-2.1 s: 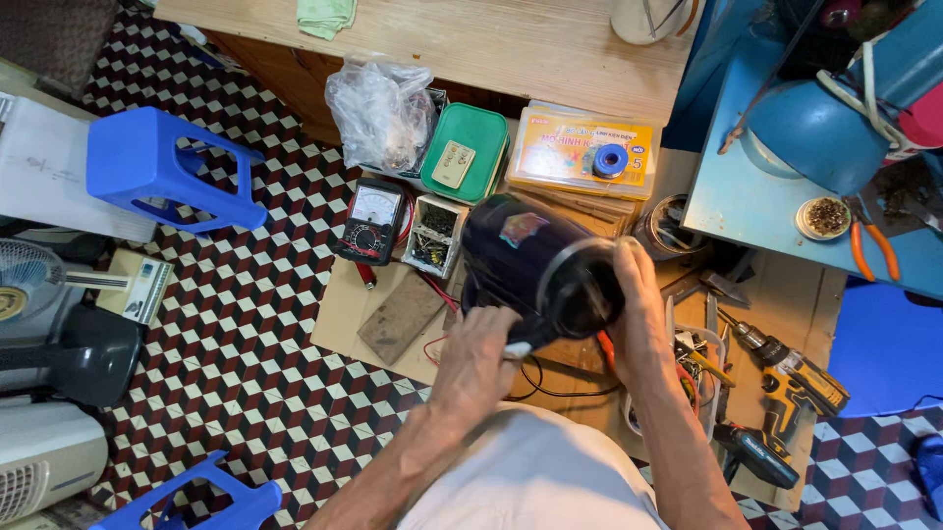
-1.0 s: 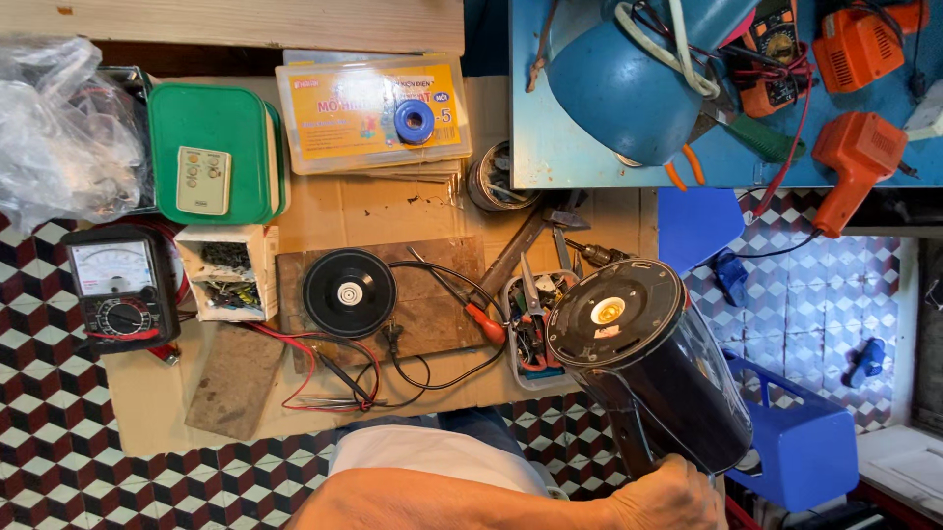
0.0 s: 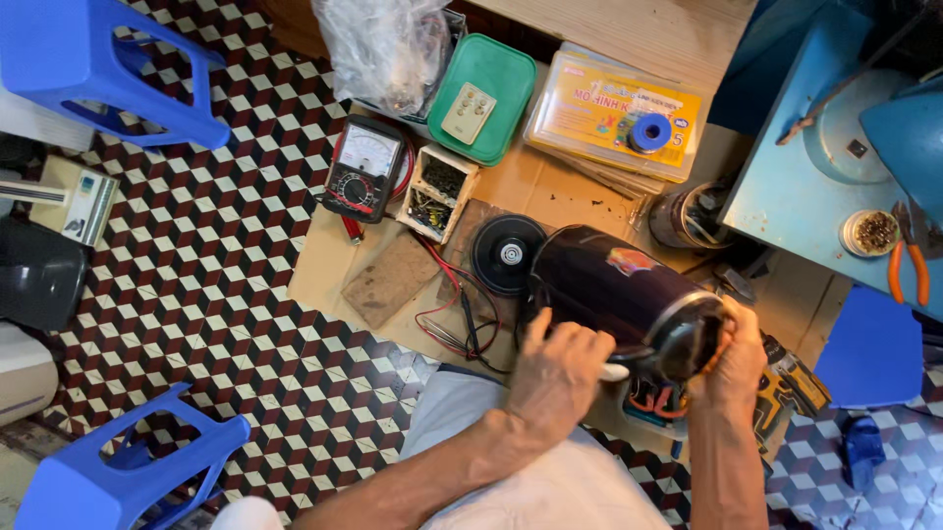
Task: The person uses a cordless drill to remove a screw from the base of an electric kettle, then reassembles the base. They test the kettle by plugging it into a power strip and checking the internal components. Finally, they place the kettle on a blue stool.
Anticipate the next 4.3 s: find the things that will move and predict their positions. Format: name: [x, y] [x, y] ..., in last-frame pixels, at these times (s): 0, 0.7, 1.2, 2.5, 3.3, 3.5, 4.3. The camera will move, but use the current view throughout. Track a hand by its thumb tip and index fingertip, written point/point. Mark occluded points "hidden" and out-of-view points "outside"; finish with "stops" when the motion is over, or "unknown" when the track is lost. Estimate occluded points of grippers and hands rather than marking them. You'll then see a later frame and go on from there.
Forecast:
black electric kettle: [622, 299] [518, 249] [509, 259] [490, 241] stops
black kettle power cord with plug: [523, 306] [523, 306] [524, 336] [635, 324] [441, 372] [425, 384] [414, 397]
black multimeter probe: [469, 319] [469, 319] [469, 319] [469, 319] [469, 319] [469, 319] [503, 371]
left hand: [602, 369]/[602, 351] [478, 311]/[466, 294] [519, 321]/[474, 252] [590, 389]/[577, 359] [454, 395]/[448, 386] [429, 396]/[425, 379] [414, 412]/[410, 404]
right hand: [736, 299]/[722, 301] [602, 250]/[581, 249] [528, 388]/[525, 367] [657, 406]/[642, 390] [497, 416]/[496, 394] [475, 372]/[476, 366] [479, 374]/[488, 366]

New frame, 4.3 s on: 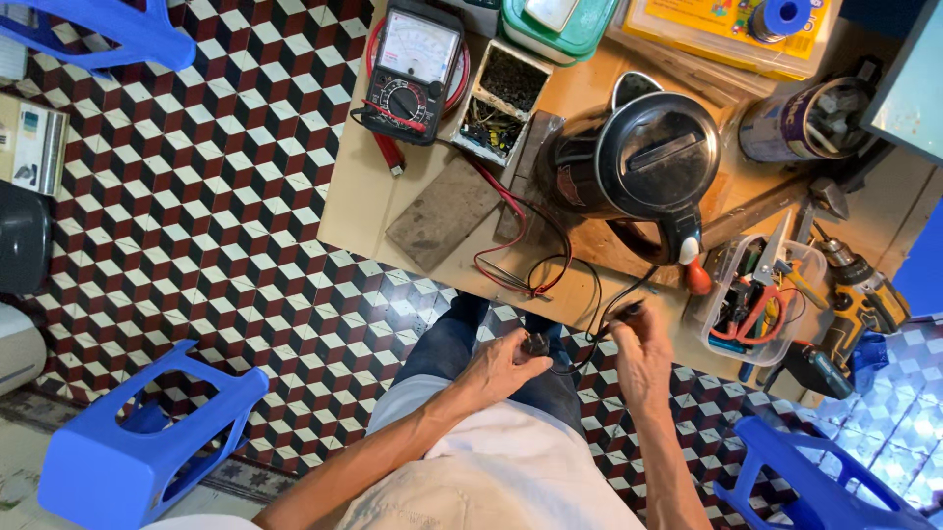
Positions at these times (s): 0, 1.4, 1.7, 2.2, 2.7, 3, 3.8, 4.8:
black kettle power cord with plug: [536, 346] [611, 320] [667, 362] [712, 377] [711, 382] [703, 385] [681, 386] [684, 417]
red multimeter probe: [501, 191] [686, 291] [677, 305] [697, 307] [703, 325] [699, 336] [690, 333] [694, 346]
black multimeter probe: [625, 315] [773, 400] [776, 387] [808, 375] [669, 382] [666, 381] [652, 380] [653, 399]
left hand: [547, 364]/[532, 353] [626, 323]/[619, 288] [646, 328]/[661, 304] [694, 339]/[698, 319] [693, 341]/[697, 330] [686, 350]/[692, 339] [665, 347]/[672, 340] [675, 364]/[678, 357]
right hand: [617, 320]/[621, 311] [731, 375]/[712, 353] [743, 384]/[733, 364] [778, 381]/[763, 362] [846, 351]/[838, 297] [761, 352]/[736, 309] [747, 295]/[725, 272] [702, 255]/[686, 263]

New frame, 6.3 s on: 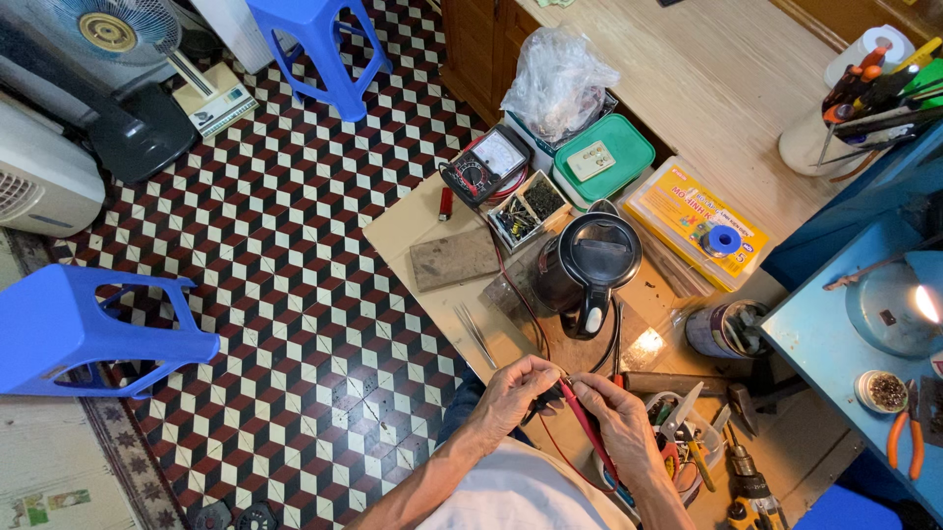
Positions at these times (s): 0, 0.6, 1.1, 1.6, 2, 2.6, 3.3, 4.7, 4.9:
black kettle power cord with plug: [544, 397] [547, 398] [549, 399] [548, 399] [549, 399] [550, 402] [567, 377] [731, 509] [629, 456]
red multimeter probe: [585, 421] [583, 422] [581, 423] [582, 426] [581, 425] [583, 428] [635, 387] [611, 374] [611, 374]
black multimeter probe: [528, 415] [530, 415] [533, 419] [533, 419] [534, 419] [536, 422] [577, 417] [624, 379] [624, 379]
left hand: [551, 372]/[558, 377] [551, 372]/[556, 379] [554, 374]/[557, 381] [553, 373]/[556, 381] [553, 374]/[555, 383] [558, 378]/[562, 383] [567, 354]/[570, 360] [590, 249]/[586, 221] [588, 243]/[581, 222]
right hand: [583, 388]/[571, 385] [583, 388]/[571, 385] [583, 388]/[570, 385] [580, 388]/[568, 386] [580, 388]/[568, 388] [586, 390]/[572, 387] [635, 389]/[663, 377] [729, 494]/[732, 490] [617, 465]/[618, 456]

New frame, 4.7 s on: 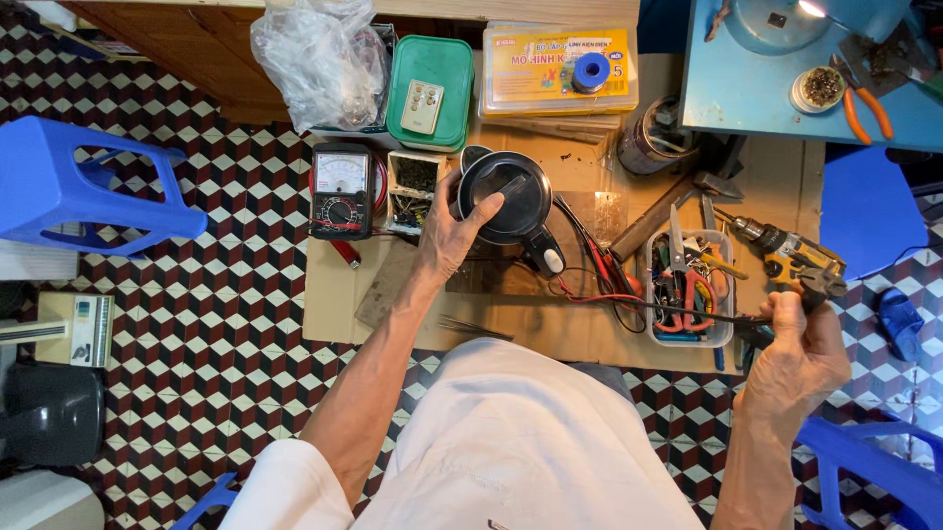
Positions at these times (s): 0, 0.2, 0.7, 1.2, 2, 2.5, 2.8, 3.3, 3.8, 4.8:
black electric kettle: [504, 202] [502, 199] [506, 203] [506, 203] [506, 203] [506, 203] [502, 204] [526, 185] [527, 163] [527, 163]
black kettle power cord with plug: [788, 306] [674, 323] [650, 357] [695, 389] [734, 351] [831, 302] [914, 213] [936, 24] [763, 94] [675, 126]
red multimeter probe: [595, 258] [595, 258] [595, 258] [595, 258] [565, 279] [416, 326] stops
black multimeter probe: [614, 272] [614, 272] [614, 272] [609, 291] [566, 308] hidden hidden hidden hidden hidden
left hand: [495, 201]/[465, 168] [489, 197]/[463, 171] [545, 332]/[555, 300] [571, 312]/[572, 311] [413, 356]/[392, 351] [466, 267]/[455, 205] [510, 259]/[474, 188] [546, 227]/[514, 180] [625, 127]/[611, 129] outside
right hand: [778, 297]/[776, 289] [672, 341]/[666, 330] [647, 374]/[645, 365] [679, 389]/[677, 383] [711, 348]/[708, 350] [804, 303]/[809, 295] [883, 221]/[877, 216] [929, 51]/[918, 45] [785, 111]/[765, 101] [680, 133]/[688, 117]

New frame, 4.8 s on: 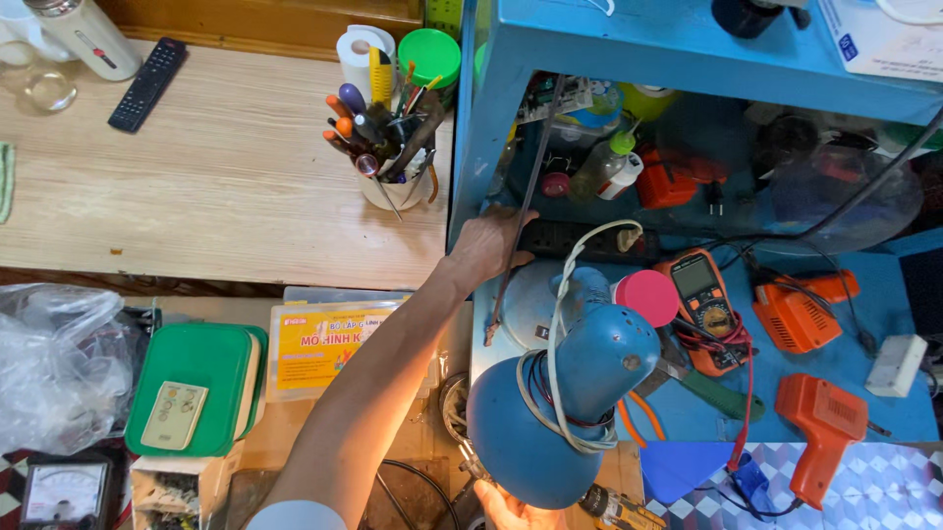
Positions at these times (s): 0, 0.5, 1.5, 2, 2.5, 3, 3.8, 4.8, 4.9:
black kettle power cord with plug: [476, 467] [472, 448] [475, 423] [475, 403] [486, 398] [479, 398] [456, 390] [467, 384] [467, 386]
black power strip: [578, 240] [512, 248] [480, 330] [484, 320] [490, 324] [481, 329] [453, 309] [473, 320] [474, 322]
left hand: [529, 262]/[534, 214] [481, 305]/[452, 272] [470, 427]/[424, 387] [471, 417]/[438, 379] [472, 428]/[446, 384] [468, 431]/[444, 389] [461, 407]/[410, 343] [476, 408]/[426, 357] [473, 412]/[425, 357]
right hand: [480, 479]/[490, 453] [476, 479]/[485, 465] [471, 441]/[481, 431] [478, 407]/[496, 413] [485, 391]/[510, 415] [481, 381]/[494, 388] [457, 365]/[469, 361] [467, 382]/[471, 364] [468, 382]/[470, 369]

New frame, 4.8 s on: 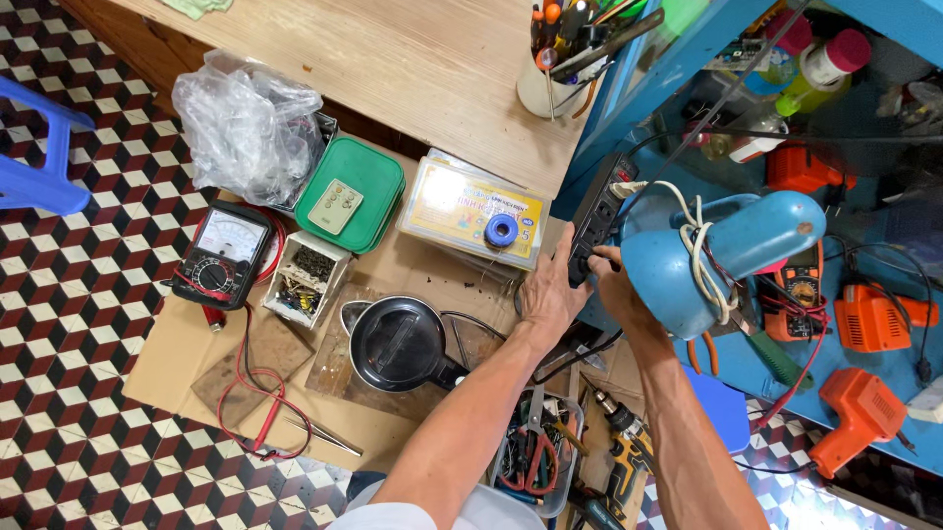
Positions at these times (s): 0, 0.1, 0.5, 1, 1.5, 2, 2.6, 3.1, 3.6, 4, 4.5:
black electric kettle: [399, 343] [399, 343] [399, 343] [399, 343] [399, 343] [399, 343] [399, 343] [399, 343] [343, 350] [338, 340] [378, 354]
black kettle power cord with plug: [586, 262] [587, 263] [588, 270] [593, 278] [584, 295] [584, 381] [613, 396] [595, 392] [555, 440] stops
black power strip: [598, 218] [599, 219] [601, 219] [599, 225] [604, 226] [623, 194] stops
left hand: [590, 282]/[567, 224] [586, 284]/[568, 223] [584, 280]/[565, 223] [588, 289]/[564, 229] [580, 288]/[562, 229] [585, 223]/[589, 174] [488, 193]/[483, 156] [296, 389]/[312, 369] [347, 355]/[356, 342] [353, 354]/[363, 342] [355, 347]/[371, 359]
right hand: [591, 258]/[596, 247] [595, 257]/[595, 250] [593, 263]/[601, 254] [595, 273]/[598, 267] [588, 297]/[596, 283] [593, 392]/[603, 376] [589, 428]/[601, 410] [536, 433]/[579, 402] [303, 333]/[337, 279] [293, 320]/[328, 280] [405, 411]/[433, 359]

